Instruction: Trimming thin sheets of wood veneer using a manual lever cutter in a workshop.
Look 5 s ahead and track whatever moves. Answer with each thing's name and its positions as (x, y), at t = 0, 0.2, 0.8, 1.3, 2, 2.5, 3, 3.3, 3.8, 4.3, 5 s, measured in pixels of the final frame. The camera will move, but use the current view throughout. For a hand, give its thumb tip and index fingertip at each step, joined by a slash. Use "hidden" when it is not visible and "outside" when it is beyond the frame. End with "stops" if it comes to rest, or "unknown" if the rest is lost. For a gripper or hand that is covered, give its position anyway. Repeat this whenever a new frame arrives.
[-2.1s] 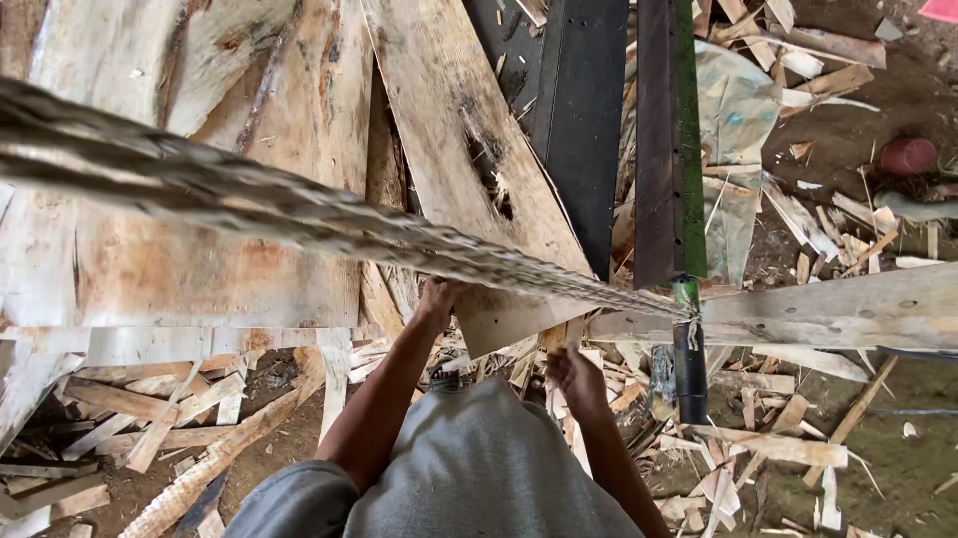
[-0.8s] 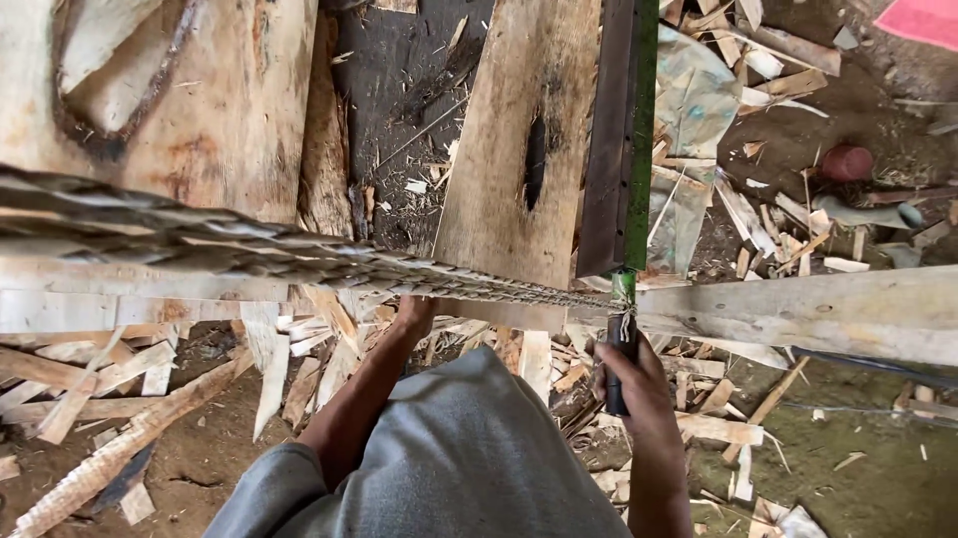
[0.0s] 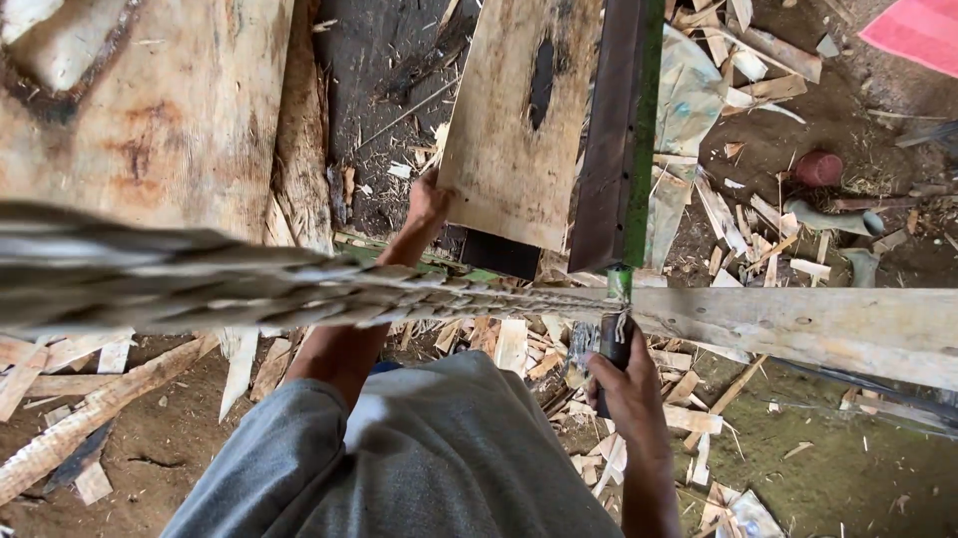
long veneer sheet: (524, 112) (521, 115) (507, 117) (508, 110) (517, 114) (514, 125) (498, 146) (504, 148) (509, 176) (502, 178) (494, 182)
green cutter lever with blade and black handle: (623, 187) (612, 183) (569, 175) (635, 182) (626, 184) (610, 186) (615, 193) (621, 191) (631, 179) stops
left hand: (451, 193)/(451, 170) (455, 192)/(441, 166) (450, 189)/(454, 173) (446, 192)/(450, 176) (451, 223)/(458, 206) (455, 216)/(455, 195) (446, 224)/(444, 203) (460, 229)/(456, 222) (461, 246)/(456, 237) (456, 213)/(458, 202) (451, 224)/(451, 201)
right hand: (588, 355)/(607, 324) (575, 343)/(594, 319) (525, 340)/(533, 337) (579, 331)/(593, 325) (578, 345)/(592, 331) (569, 341)/(584, 324) (570, 338)/(584, 325) (578, 330)/(580, 325) (517, 290)/(515, 282) (499, 309)/(498, 294) (510, 302)/(517, 281)

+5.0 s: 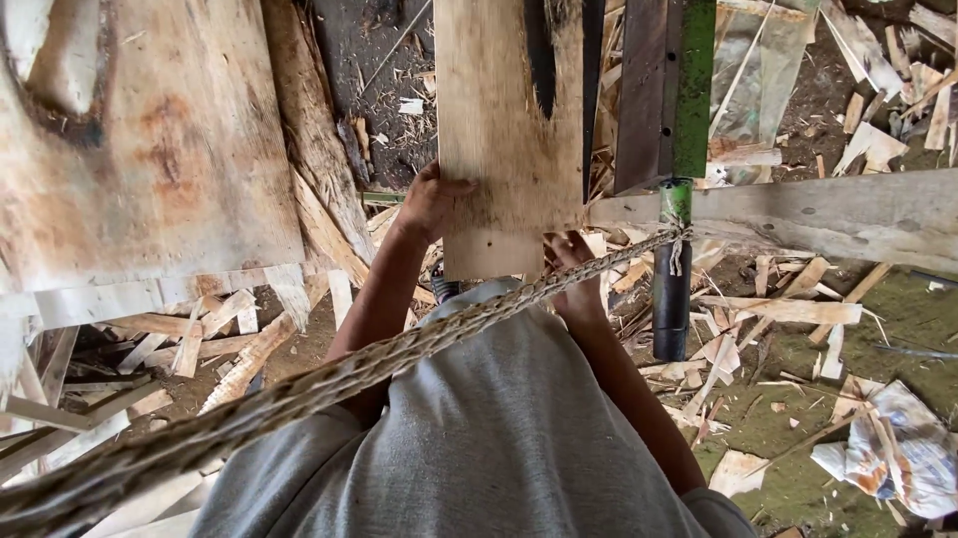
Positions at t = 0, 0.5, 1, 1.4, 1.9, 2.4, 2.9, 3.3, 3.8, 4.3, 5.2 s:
long veneer sheet: (509, 127) (508, 109) (509, 93) (476, 97) (489, 52) (503, 64) (501, 59) (501, 83) (497, 86) (496, 69) (523, 5)
left hand: (469, 185)/(468, 158) (434, 212)/(464, 174) (463, 221)/(445, 170) (466, 216)/(434, 161) (456, 210)/(448, 173) (432, 204)/(445, 202) (445, 133)/(447, 118) (454, 93)/(452, 72) (453, 112)/(453, 98) (499, 192)/(472, 154) (489, 147)/(512, 120)
right hand: (546, 262)/(551, 237) (555, 253)/(566, 224) (558, 257)/(558, 248) (505, 276)/(537, 225) (542, 256)/(534, 227) (541, 264)/(543, 234) (565, 307)/(564, 275) (570, 312)/(569, 280) (567, 309)/(567, 280) (564, 293)/(560, 268) (487, 312)/(497, 276)

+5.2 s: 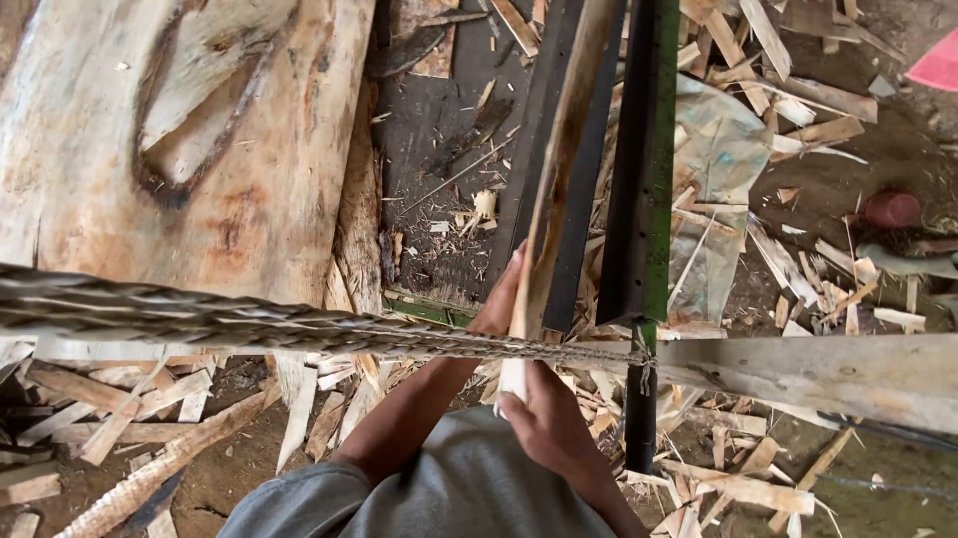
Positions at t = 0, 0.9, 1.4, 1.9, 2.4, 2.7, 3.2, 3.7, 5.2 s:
long veneer sheet: (561, 164) (560, 200) (569, 202) (573, 196) (577, 199) (577, 200) (562, 189) (536, 177) (389, 224)
green cutter lever with blade and black handle: (644, 221) (651, 229) (655, 236) (648, 234) (629, 242) (660, 235) (633, 241) (639, 229) (656, 249)
left hand: (517, 257)/(533, 240) (494, 349)/(495, 321) (507, 301)/(527, 290) (547, 286)/(544, 263) (546, 283)/(540, 263) (550, 268)/(542, 258) (520, 249)/(534, 244) (479, 311)/(480, 290) (335, 356)/(346, 324)
right hand: (502, 393)/(510, 364) (622, 392)/(627, 378) (632, 404)/(641, 378) (620, 401)/(635, 372) (596, 389)/(614, 374) (635, 389)/(647, 377) (601, 386)/(619, 379) (606, 395)/(628, 376) (422, 222)/(429, 216)

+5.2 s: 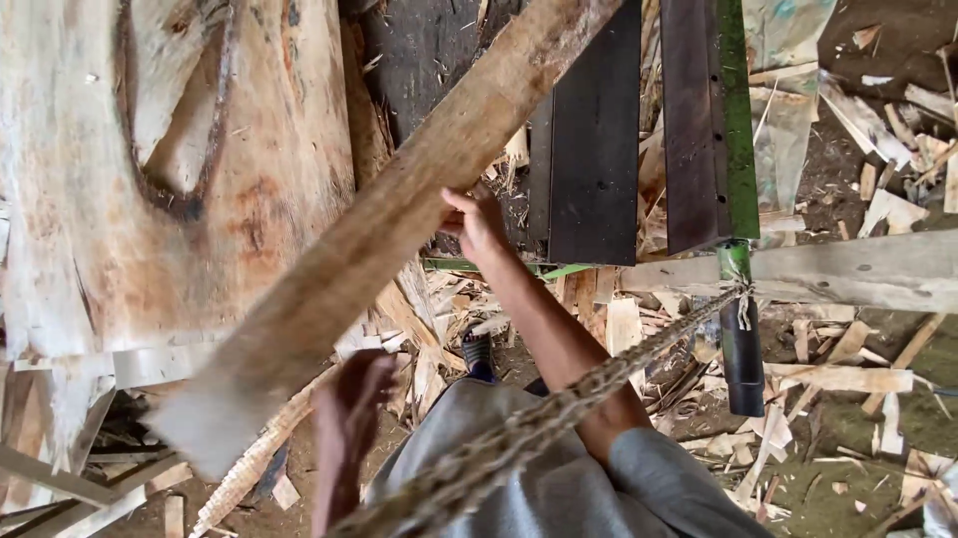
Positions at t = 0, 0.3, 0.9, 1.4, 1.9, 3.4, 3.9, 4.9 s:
long veneer sheet: (412, 202) (347, 274) (371, 180) (388, 182) (346, 176) hidden hidden hidden
green cutter lever with blade and black handle: (721, 167) (721, 167) (712, 208) (784, 203) (685, 188) (725, 252) stops
wide veneer sheet with large oval hole: (180, 179) (180, 179) (180, 179) (180, 179) (180, 179) (180, 179) (92, 216) (242, 195)
left hand: (391, 353)/(393, 316) (353, 303)/(375, 296) (303, 193)/(291, 193) (327, 187)/(313, 193) (323, 175)/(318, 185) (255, 352)/(254, 336) (284, 311)/(240, 321) (295, 297)/(303, 290)
right hand: (446, 192)/(451, 184) (428, 280)/(428, 274) (688, 326)/(699, 315) (771, 330)/(781, 305) (659, 329)/(667, 323) (248, 358)/(234, 346) (454, 324)/(454, 321) (533, 373)/(527, 362)

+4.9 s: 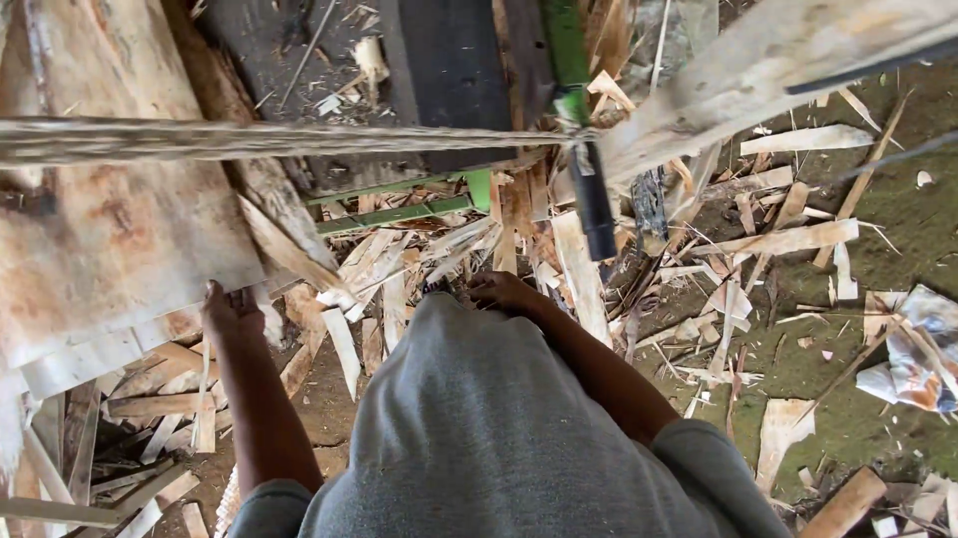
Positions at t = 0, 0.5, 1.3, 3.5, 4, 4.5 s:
green cutter lever with blade and black handle: (566, 82) (566, 82) (566, 82) (566, 82) (566, 82) (526, 30)
veneer offcut with dark knot: hidden hidden hidden (505, 62) (503, 61) (558, 65)
wide veneer sheet with large oval hole: (90, 179) (84, 177) (28, 102) stops
left hand: (209, 280)/(216, 272) (162, 276)/(166, 266) (403, 253)/(395, 243) unknown
right hand: (471, 294)/(468, 287) (518, 319)/(512, 310) (512, 322)/(507, 315) (497, 145)/(499, 143) (515, 157)/(515, 160) (552, 143)/(563, 141)

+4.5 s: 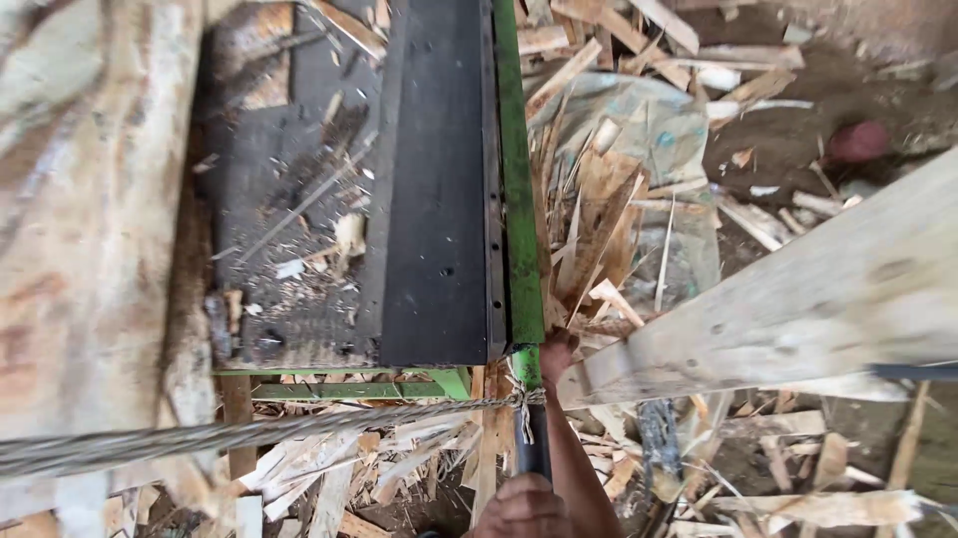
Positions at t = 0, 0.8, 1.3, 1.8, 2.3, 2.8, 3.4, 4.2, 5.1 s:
green cutter lever with blade and black handle: (518, 239) (534, 171) (534, 171) (534, 171) (540, 197) (558, 217) (570, 230) (542, 246) (559, 209)
veneer offcut with dark knot: (560, 254) outside (211, 94) (233, 188) (109, 194) (279, 269) (321, 251) (324, 249) (368, 225)
left hand: (492, 498)/(488, 500) (470, 406)/(488, 412) (30, 138)/(94, 80) (167, 176)/(160, 165) (157, 217)/(121, 206) (273, 287)/(289, 291) (355, 257)/(355, 259) (364, 252)/(371, 256) (310, 308)/(259, 267)
right hand: (545, 323)/(557, 323) outside (493, 130)/(496, 122) (498, 217)/(496, 191) (584, 367)/(613, 342) (556, 398)/(564, 381) (559, 413)/(592, 361) (531, 415)/(558, 381) (548, 408)/(570, 402)

